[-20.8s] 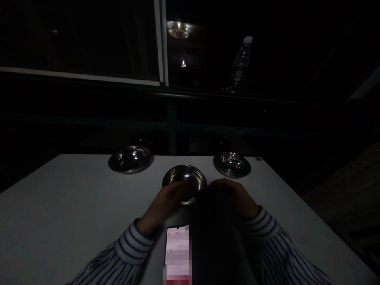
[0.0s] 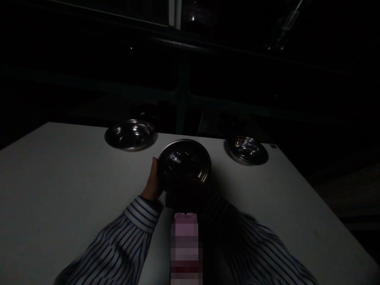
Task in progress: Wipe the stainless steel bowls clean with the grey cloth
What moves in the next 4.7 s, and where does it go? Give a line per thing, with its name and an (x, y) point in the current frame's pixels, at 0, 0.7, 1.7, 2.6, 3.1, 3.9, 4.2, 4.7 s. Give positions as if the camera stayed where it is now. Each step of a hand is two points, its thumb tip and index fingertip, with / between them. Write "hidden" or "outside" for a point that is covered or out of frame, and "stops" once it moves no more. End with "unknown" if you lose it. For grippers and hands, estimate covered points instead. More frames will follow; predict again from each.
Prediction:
dark grey cloth: (181, 195) (193, 198) hidden (187, 199) (193, 198) (174, 191) (192, 198) (194, 199)
right hand: (174, 192)/(169, 183) (182, 184)/(174, 176) unknown

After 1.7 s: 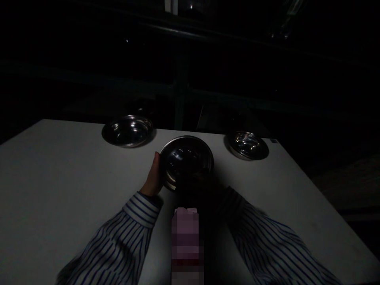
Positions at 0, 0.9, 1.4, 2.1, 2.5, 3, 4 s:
dark grey cloth: hidden (187, 194) (193, 193) (174, 187) (192, 193) (194, 194) (190, 192)
left hand: (159, 150)/(177, 151) (157, 150)/(175, 149) (157, 150)/(177, 150) (156, 151)/(179, 153) (157, 150)/(178, 150) (157, 150)/(176, 150) (150, 150)/(172, 150)

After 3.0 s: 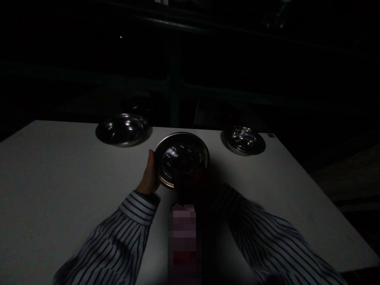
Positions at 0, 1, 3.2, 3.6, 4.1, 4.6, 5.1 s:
dark grey cloth: (191, 191) (187, 189) hidden (177, 190) (174, 187) (171, 185) (177, 189)

